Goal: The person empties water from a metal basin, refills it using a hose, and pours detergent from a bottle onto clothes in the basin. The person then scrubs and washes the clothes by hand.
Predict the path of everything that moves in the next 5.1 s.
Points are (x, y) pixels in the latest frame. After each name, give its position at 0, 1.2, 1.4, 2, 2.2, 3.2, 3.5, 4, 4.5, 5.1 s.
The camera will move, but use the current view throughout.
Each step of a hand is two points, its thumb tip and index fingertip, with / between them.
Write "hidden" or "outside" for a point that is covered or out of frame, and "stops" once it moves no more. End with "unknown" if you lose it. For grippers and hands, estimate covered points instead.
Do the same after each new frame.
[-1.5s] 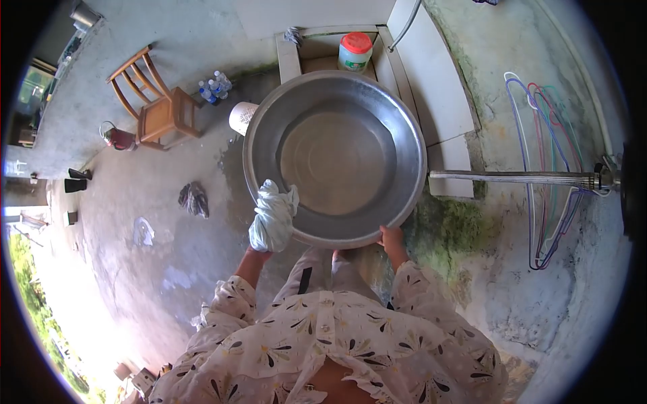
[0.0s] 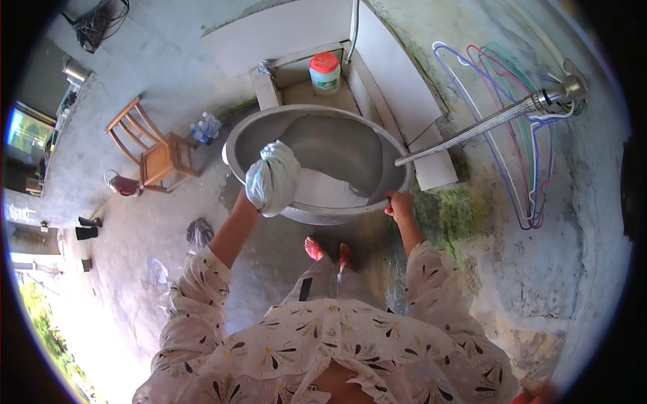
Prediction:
large metal basin: (318, 164) (315, 131) (323, 129) (320, 158) (323, 166) (329, 163) (327, 165) (327, 165) (319, 171) (326, 175)
light blue patterned garment: (273, 179) (362, 135) (372, 142) (272, 171) (286, 212) (342, 185) (342, 185) (342, 185) (342, 185) (337, 183)
metal tap handle: (572, 83) (572, 83) (572, 83) (572, 83) (572, 83) (572, 83) (569, 72) (583, 109) (571, 173) (571, 173)
left hand: (266, 162)/(280, 159) (368, 119)/(358, 114) (386, 123)/(375, 118) (262, 163)/(268, 165) (277, 205)/(276, 211) (287, 221)/(283, 222) (278, 244)/(280, 244) (245, 335)/(247, 337) (250, 344)/(253, 342) (259, 363)/(262, 362)
right hand: (387, 192)/(390, 196) (339, 229)/(336, 229) (344, 227)/(342, 228) (378, 195)/(381, 196) (378, 209)/(390, 207) (573, 116)/(608, 118) (567, 53)/(578, 72) (595, 112)/(591, 79) (353, 227)/(357, 220) (349, 198)/(354, 183)

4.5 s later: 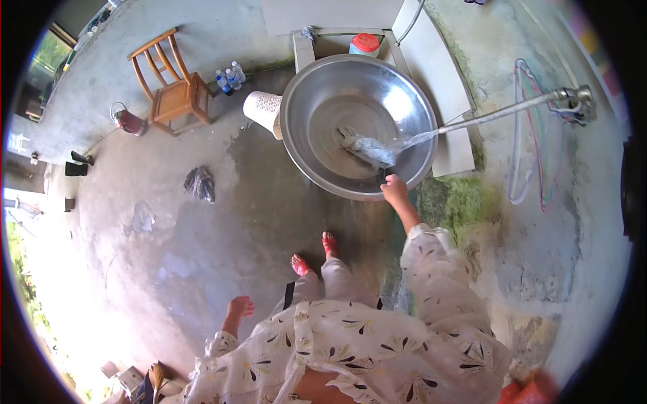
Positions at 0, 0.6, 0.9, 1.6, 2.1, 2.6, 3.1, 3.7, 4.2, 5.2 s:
light blue patterned garment: (369, 149) (364, 148) (356, 150) (353, 98) (294, 85) (250, 136) (241, 116) (175, 162) (158, 154) (293, 141)
left hand: (247, 298)/(249, 298) (254, 322)/(256, 322) (256, 312)/(260, 312) (252, 279)/(254, 277) (258, 218)/(246, 196) (159, 170)/(164, 165) (238, 186)/(235, 182) (87, 158)/(91, 151) (62, 147)/(67, 141) (277, 201)/(279, 207)
right hand: (383, 184)/(387, 179) (375, 163)/(381, 151) (362, 150)/(370, 153) (348, 54)/(351, 62) outside outside (113, 7)/(135, 20) (286, 69)/(291, 52) outside unknown

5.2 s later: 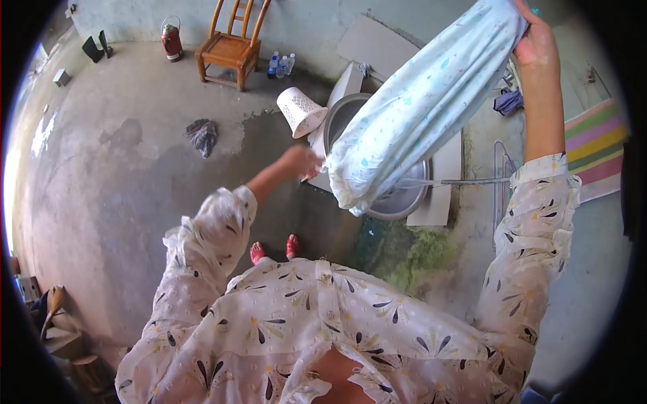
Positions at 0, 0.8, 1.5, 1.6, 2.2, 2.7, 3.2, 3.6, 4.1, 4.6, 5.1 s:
light blue patterned garment: (420, 106) (363, 92) (344, 104) (342, 107) (357, 18) (408, 86) (400, 88) (383, 74) (384, 52) stops
left hand: (323, 161)/(317, 169) (225, 64)/(239, 65) (201, 62)/(202, 59) (211, 41)/(218, 35) (508, 10)/outside (302, 151)/(298, 154) (299, 84)/(311, 89) (243, 26)/(271, 21) outside outside outside
right hand: outside (527, 59)/(519, 55) (513, 65)/(510, 63) (509, 60)/(504, 59) (463, 1)/(453, 1) (481, 8)/(467, 1) (504, 36)/(493, 30) (499, 52)/(477, 37) (441, 30)/(430, 41) (425, 38)/(425, 41) (444, 43)/(443, 48)

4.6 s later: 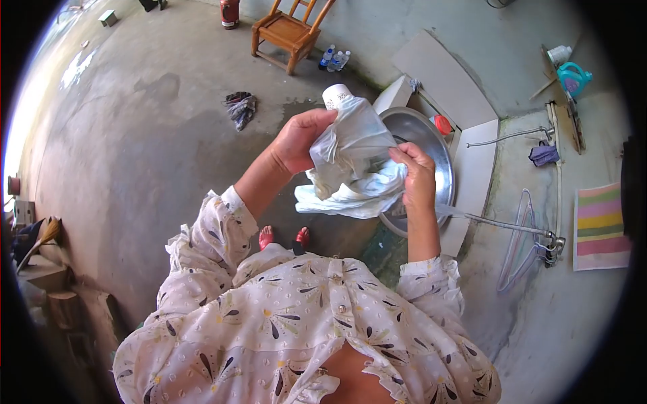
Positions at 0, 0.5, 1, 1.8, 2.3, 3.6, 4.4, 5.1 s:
light blue patterned garment: (354, 167) (355, 166) (348, 172) (338, 163) (334, 179) (326, 177) (326, 170) (339, 177)
left hand: (330, 105)/(360, 114) (327, 120)/(338, 118) (352, 113)/(373, 110) (331, 122)/(339, 103) (336, 133)/(345, 113) (321, 133)/(332, 112) (311, 131)/(312, 107) (310, 159)/(306, 120)
right hand: (392, 151)/(392, 152) (403, 158)/(403, 160) (372, 159)/(370, 156) (359, 162)/(362, 169) (346, 173)/(347, 176) (349, 173)/(348, 179) (359, 172)/(359, 176) (385, 174)/(384, 174)

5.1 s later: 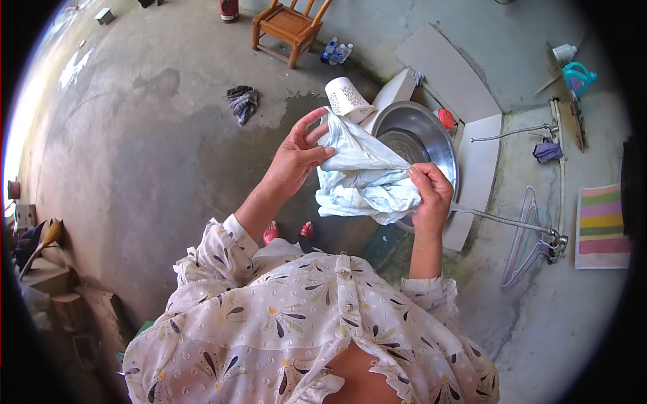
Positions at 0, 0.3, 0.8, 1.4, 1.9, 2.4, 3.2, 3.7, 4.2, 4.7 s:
light blue patterned garment: (364, 174) (361, 176) (344, 185) (364, 170) (383, 165) (446, 149) (463, 140) (417, 143) (415, 125) (428, 103)
left hand: (332, 154)/(325, 111) (331, 143)/(338, 113) (362, 154)/(382, 124) (335, 161)/(339, 155) (304, 101)/(321, 95) (350, 127)/(356, 113) (418, 108)/(420, 100) (398, 142)/(397, 132) (404, 121)/(405, 110) (400, 130)/(404, 129)
right hand: (413, 170)/(412, 170) (407, 174)/(407, 173) (374, 171)/(380, 141) (407, 153)/(406, 153) (469, 131)/(467, 129) (532, 125)/(531, 126) (524, 131)/(525, 133) (411, 160)/(411, 153) (424, 125)/(425, 127) (408, 88)/(412, 94)

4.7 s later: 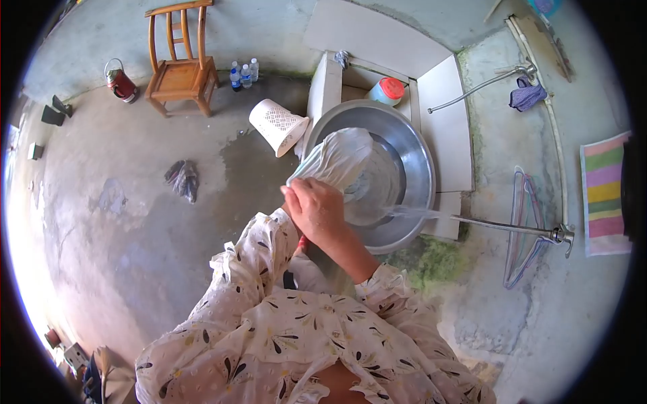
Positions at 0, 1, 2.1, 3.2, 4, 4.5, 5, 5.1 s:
light blue patterned garment: (336, 164) (376, 146) (365, 86) (357, 89) (362, 71) (349, 89) (339, 119) (335, 129)
teal detergent bottle: (544, 6) (544, 6) (544, 6) outside outside outside outside (408, 25)
left hand: (317, 209)/(323, 198) (380, 128)/(384, 113) (370, 71)/(379, 72) (367, 80)/(371, 79) (363, 61)/(377, 59) (358, 70)/(371, 72) (350, 98)/(362, 100) (350, 107)/(361, 107)
right hand: (287, 189)/(297, 192) (429, 115)/(428, 105) unknown

